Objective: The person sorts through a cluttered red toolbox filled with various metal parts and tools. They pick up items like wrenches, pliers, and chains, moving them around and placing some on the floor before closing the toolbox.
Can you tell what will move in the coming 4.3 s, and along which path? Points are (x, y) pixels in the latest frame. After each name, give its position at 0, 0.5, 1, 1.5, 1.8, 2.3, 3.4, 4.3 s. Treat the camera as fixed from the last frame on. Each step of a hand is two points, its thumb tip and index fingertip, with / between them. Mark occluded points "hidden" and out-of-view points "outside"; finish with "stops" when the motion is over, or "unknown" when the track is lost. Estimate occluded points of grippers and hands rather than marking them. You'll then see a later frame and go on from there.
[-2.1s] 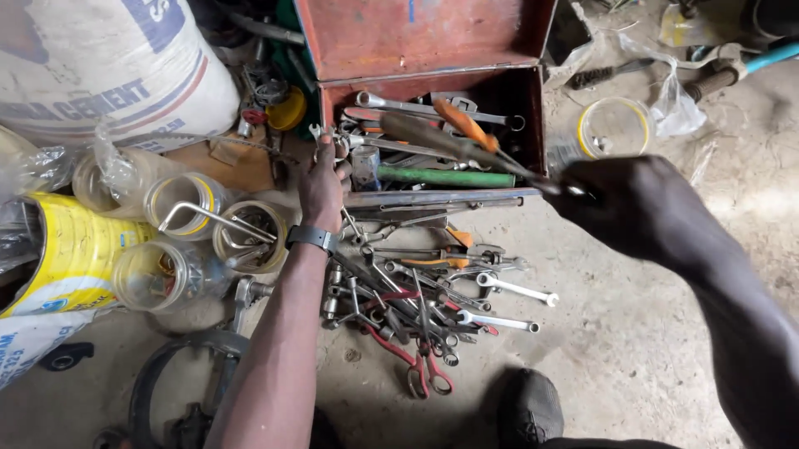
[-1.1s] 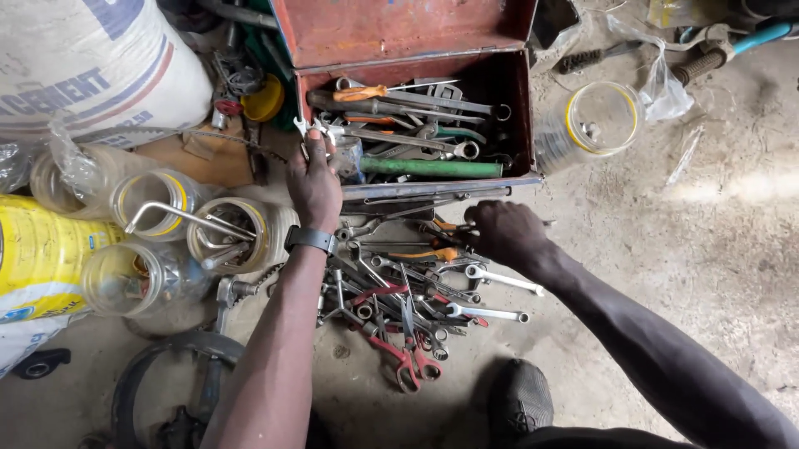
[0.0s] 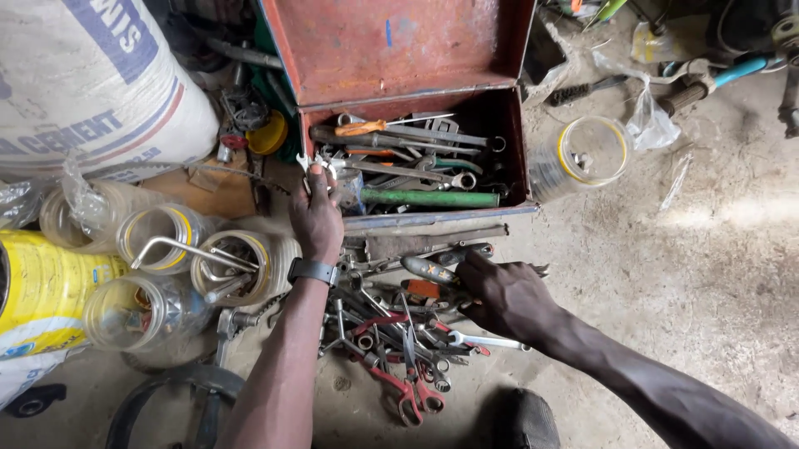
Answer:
bunch of small silver spanners: (317, 166) (307, 166) (306, 165) (310, 165) (310, 163) (304, 168) stops
orange-handled pliers: (437, 269) (417, 155) (419, 126) stops
flat rusty file: (437, 239) (437, 239) (437, 239) (437, 239) (416, 242) (429, 220) (339, 170) (339, 170)
black and orange screwdriver: (464, 254) (464, 254) (464, 254) (464, 254) (464, 254) (464, 254) (479, 255) (429, 395)
right hand: (469, 309)/(463, 281) (465, 184)/(466, 167) (461, 152)/(440, 115) (452, 259)/(449, 247) (462, 254)/(467, 250) (519, 196)/(512, 177) (483, 267)/(471, 248) (416, 264)/(407, 242)

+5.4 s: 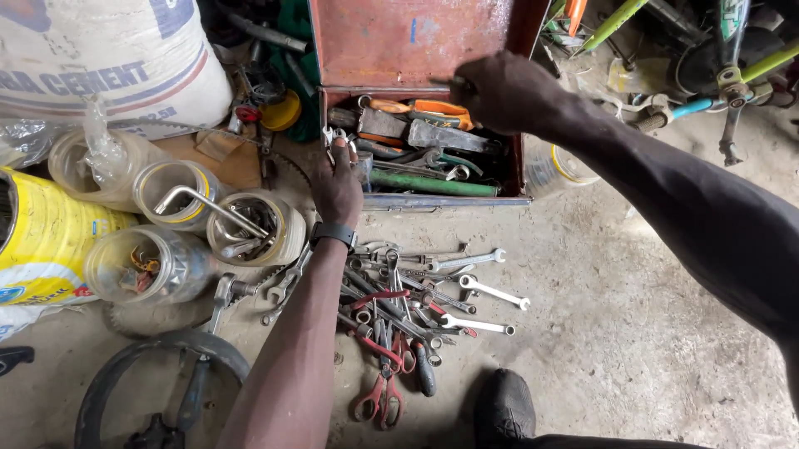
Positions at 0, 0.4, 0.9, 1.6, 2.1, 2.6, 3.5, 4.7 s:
shiny combination wrench: (494, 292) (494, 292) (481, 245) hidden hidden hidden hidden hidden
grey open-ended wrench: (467, 262) (467, 262) (467, 262) (467, 262) (467, 262) (467, 262) (467, 262) (411, 246)
right hand: (460, 89)/(466, 101) (473, 270)/(476, 257) (481, 255)/(474, 245) (465, 232)/(463, 226) (468, 126)/(455, 104) (474, 143)/(448, 144) (437, 247)/(439, 250) (418, 258)/(415, 244)

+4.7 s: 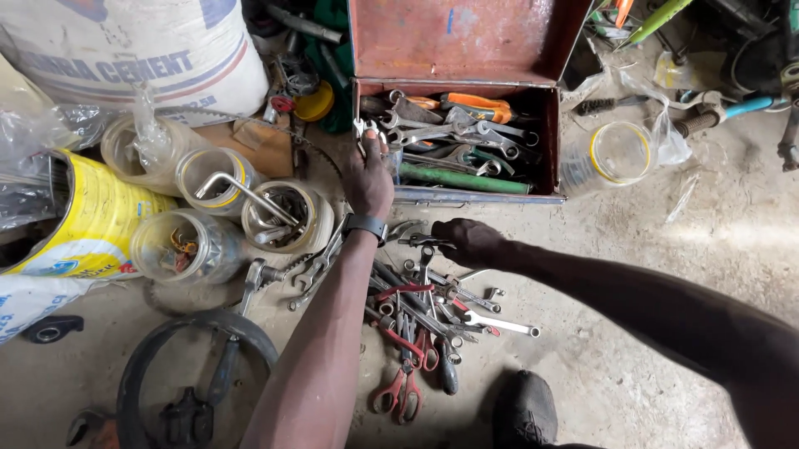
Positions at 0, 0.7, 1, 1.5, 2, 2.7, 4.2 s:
shiny ratchet combination wrench: (502, 324) (502, 324) (502, 324) (502, 324) (526, 321) (568, 298) (568, 298)
grey open-ended wrench: (437, 242) (448, 188) (455, 157) (455, 157) (455, 157) (455, 157) hidden
right hand: (443, 255)/(440, 241) (454, 245)/(453, 238) (461, 266)/(460, 256) (449, 309)/(440, 269) (472, 284)/(467, 262) (457, 150)/(444, 113) (448, 299)/(446, 278)

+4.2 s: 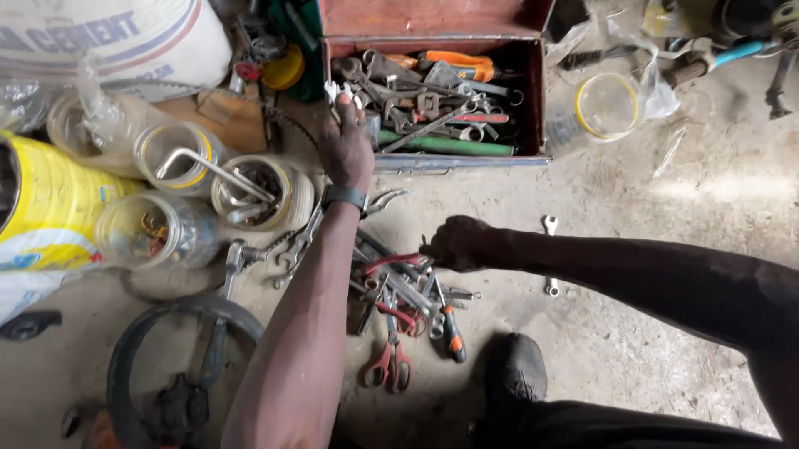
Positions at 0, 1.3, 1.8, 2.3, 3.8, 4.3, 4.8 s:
bunch of small silver spanners: (342, 95) (321, 66) (373, 106) (385, 102) (386, 81) (401, 87) (392, 88)
black and orange screwdriver: (453, 335) (453, 335) (453, 335) (453, 335) (453, 335) (428, 324) (389, 263)
bunch of long ring spanners: (406, 284) (406, 284) (378, 210) (435, 133) hidden hidden hidden
pair of offset ring spanners: hidden hidden (411, 230) (411, 230) (435, 127) (430, 143) (430, 143)
left hand: (338, 100)/(360, 122) (325, 88)/(317, 106) (373, 120)/(365, 133) (380, 112)/(373, 127) (383, 97)/(367, 103) (397, 100)/(383, 101) (393, 100)/(376, 100)
right hand: (435, 273)/(432, 253) (411, 202)/(406, 194) (421, 209)/(421, 202) (465, 134)/(463, 121) (438, 168)/(442, 153) (463, 223)/(453, 224) (462, 245)/(448, 238)

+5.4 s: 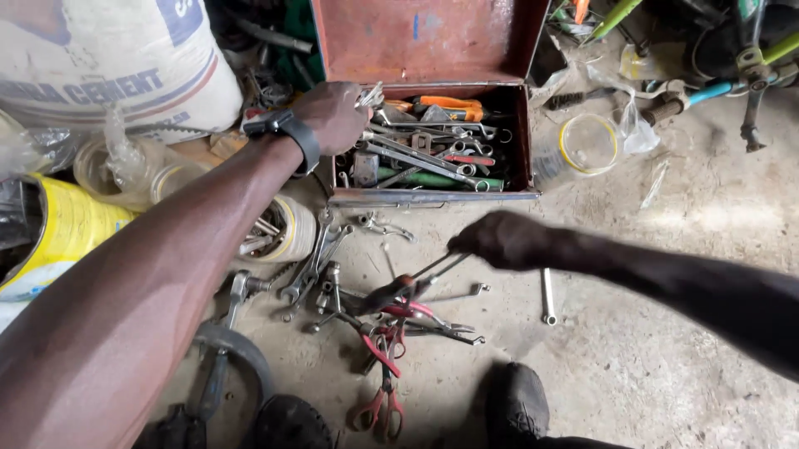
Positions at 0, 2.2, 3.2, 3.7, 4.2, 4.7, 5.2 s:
bunch of small silver spanners: (370, 96) (386, 95) (363, 97) (359, 88) (349, 93) (342, 105) (346, 101)
shiny ratchet combination wrench: (547, 289) (443, 273) (428, 221) hidden hidden hidden hidden
black and orange screwdriver: (388, 293) (383, 165) stops
left hand: (374, 105)/(358, 109) (384, 106)/(375, 92) (363, 108)/(346, 104) (336, 100)/(341, 103) (328, 104)/(327, 113) (324, 111)/(322, 126) (327, 107)/(318, 125)
right hand: (470, 251)/(451, 248) (453, 288)/(448, 271) (442, 226)/(431, 220) (413, 238)/(388, 215) (415, 223)/(400, 210) (416, 135)/(413, 116) (330, 248)/(310, 239)

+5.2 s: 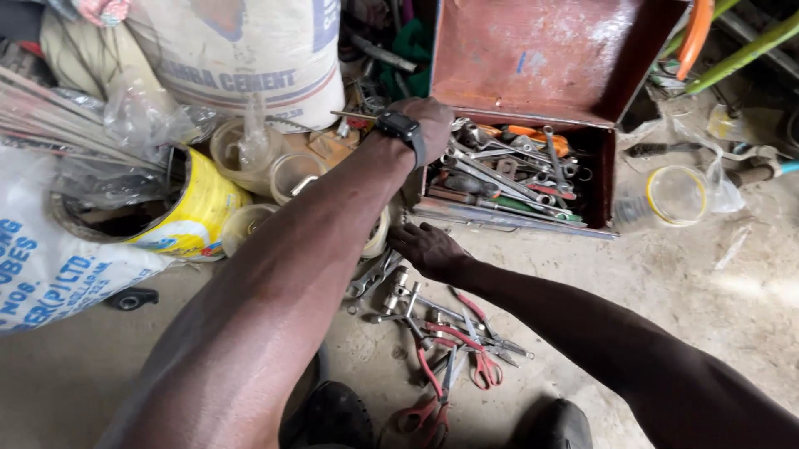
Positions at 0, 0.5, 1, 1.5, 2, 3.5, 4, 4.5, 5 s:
bunch of small silver spanners: (457, 125) (440, 111) (444, 116) (440, 113) (440, 113) (443, 117) (434, 124) (439, 112) (433, 113)
bunch of steel open-ended spanners: (375, 274) (383, 269) (376, 269) (370, 272) (371, 272) (507, 145) (520, 142) stops
Y-shaped socket wrench: (406, 316) (406, 316) (406, 316) (406, 316) (406, 316) (406, 316) (406, 316) (414, 302) (604, 152)
left hand: (439, 127)/(427, 142) (418, 121)/(415, 131) (421, 125)/(417, 136) (429, 118)/(418, 132) (419, 123)/(412, 131) (421, 126)/(417, 135) (406, 132)/(403, 139) (416, 124)/(411, 132) (412, 126)/(405, 130)
right hand: (407, 254)/(391, 243) (419, 264)/(400, 254) (411, 256)/(401, 249) (409, 271)/(401, 257) (408, 269)/(411, 263) (527, 176)/(528, 133) (434, 293)/(422, 267) (431, 290)/(428, 282) (619, 148)/(617, 135)

